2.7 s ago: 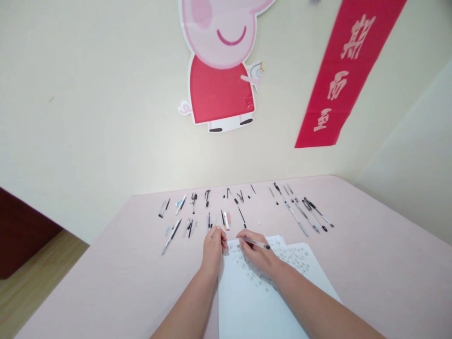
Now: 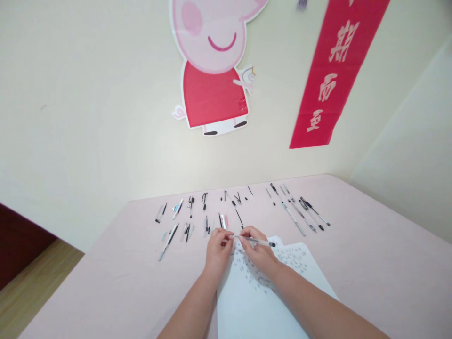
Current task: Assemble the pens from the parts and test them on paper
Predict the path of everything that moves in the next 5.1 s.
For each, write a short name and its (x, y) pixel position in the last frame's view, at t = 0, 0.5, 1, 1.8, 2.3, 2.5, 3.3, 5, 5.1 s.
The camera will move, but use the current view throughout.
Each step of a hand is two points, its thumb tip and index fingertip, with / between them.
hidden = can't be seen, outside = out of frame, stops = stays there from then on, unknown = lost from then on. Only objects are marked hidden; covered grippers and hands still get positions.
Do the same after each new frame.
clear pen barrel with grey grip: (253, 240) (249, 237) (246, 234) (246, 236) (245, 235) (245, 234) (225, 236) hidden hidden
pen refill with black end plug: (258, 241) (254, 236) (253, 230) (253, 232) (252, 231) (252, 231) (246, 237) hidden (262, 193)
left hand: (231, 240)/(234, 237) (234, 241)/(239, 240) (238, 243)/(240, 241) (236, 243)/(239, 244) (236, 243)/(239, 244) (235, 242)/(237, 240) (224, 236)/(226, 232) stops
right hand: (242, 236)/(240, 238) (239, 237)/(240, 241) (244, 229)/(246, 239) (241, 232)/(244, 239) (240, 231)/(244, 239) (243, 228)/(246, 236) (252, 240)/(248, 241) unknown

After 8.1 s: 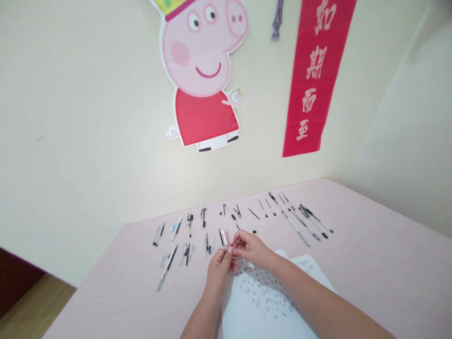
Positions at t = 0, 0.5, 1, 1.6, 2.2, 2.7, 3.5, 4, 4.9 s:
clear pen barrel with grey grip: (225, 250) (223, 250) (223, 251) (217, 247) (215, 247) (219, 247) stops
black ink refill: (254, 214) (254, 214) (254, 214) (248, 213) (241, 242) (236, 245) (226, 248) (225, 249) (221, 248)
left hand: (233, 248)/(236, 250) (230, 247)/(233, 249) (229, 247)/(232, 248) (218, 244)/(221, 244) (214, 246)/(215, 245) (224, 245)/(224, 245) (233, 249)/(230, 248) (233, 250)/(231, 247) (228, 248)/(227, 246)
right hand: (232, 252)/(234, 247) (267, 224)/(264, 225) (267, 224)/(267, 226) (263, 226)/(263, 229) (258, 245)/(261, 246) (257, 246)/(257, 247) (245, 252)/(246, 253) (245, 253)/(247, 253) (258, 227)/(254, 225)

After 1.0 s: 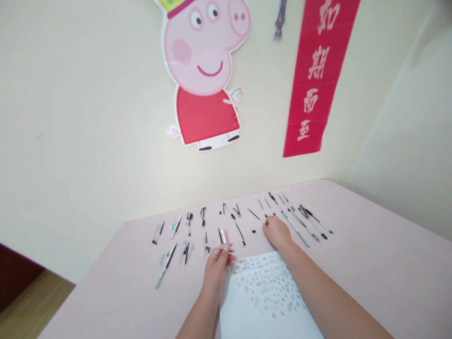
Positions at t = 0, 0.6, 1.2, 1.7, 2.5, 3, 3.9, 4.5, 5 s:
black ink refill: (254, 214) (248, 213) (240, 242) (235, 245) (225, 247) (224, 248) (220, 247) stops
small black end cap: (254, 231) (254, 231) (254, 231) (254, 231) (254, 231) (254, 231) (254, 231) (253, 232) (240, 234)
left hand: (228, 246)/(231, 248) (217, 243)/(220, 243) (213, 245)/(214, 244) (224, 244)/(223, 244) (232, 248)/(229, 247) (232, 249)/(230, 247) (227, 247)/(226, 245) (226, 248)/(225, 245) (223, 247)/(223, 243)
right hand: (266, 224)/(267, 226) (263, 226)/(262, 229) (257, 244)/(260, 245) (256, 246)/(256, 246) (244, 251)/(245, 252) (244, 252)/(246, 253) (257, 226)/(254, 225) (255, 232)/(252, 234) (242, 233)/(239, 233)

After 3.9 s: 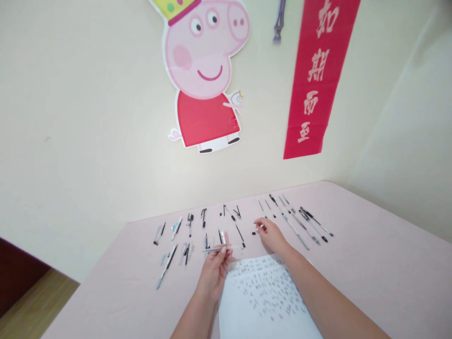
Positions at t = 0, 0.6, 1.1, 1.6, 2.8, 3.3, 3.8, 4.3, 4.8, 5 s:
small black end cap: (254, 233) (253, 234) (240, 236) (237, 241) (236, 242) stops
right hand: (257, 228)/(254, 227) (255, 234)/(252, 236) (242, 235)/(239, 235) (236, 242)/(236, 242) (237, 245)/(236, 244) (237, 245)/(236, 244) (235, 246)/(236, 245) (236, 243)/(238, 249) (237, 239)/(242, 250) (235, 243)/(241, 250)

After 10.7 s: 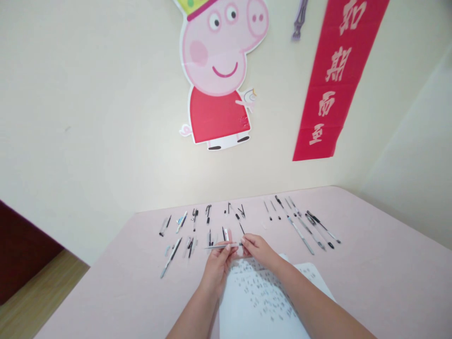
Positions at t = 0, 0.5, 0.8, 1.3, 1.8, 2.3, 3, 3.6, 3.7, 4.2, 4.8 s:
clear pen barrel with grey grip: (221, 246) (221, 246) (220, 246) (221, 245) (231, 251) (244, 257) stops
black ink refill: (222, 246) (222, 246) (222, 246) (222, 245) (231, 251) (244, 257) stops
small black end cap: (241, 244) (240, 243) (239, 242) (240, 242) (238, 271) (249, 272) (259, 238) stops
left hand: (232, 245)/(231, 243) (232, 245)/(230, 243) (231, 245)/(229, 243) (231, 245)/(229, 243) (235, 247)/(235, 258) (239, 252)/(239, 267) (227, 266)/(235, 258) stops
right hand: (240, 239)/(245, 250) (239, 240)/(244, 249) (240, 240)/(243, 247) (240, 239)/(245, 251) (241, 247)/(230, 233) (240, 247)/(230, 239) (242, 262)/(239, 261) stops

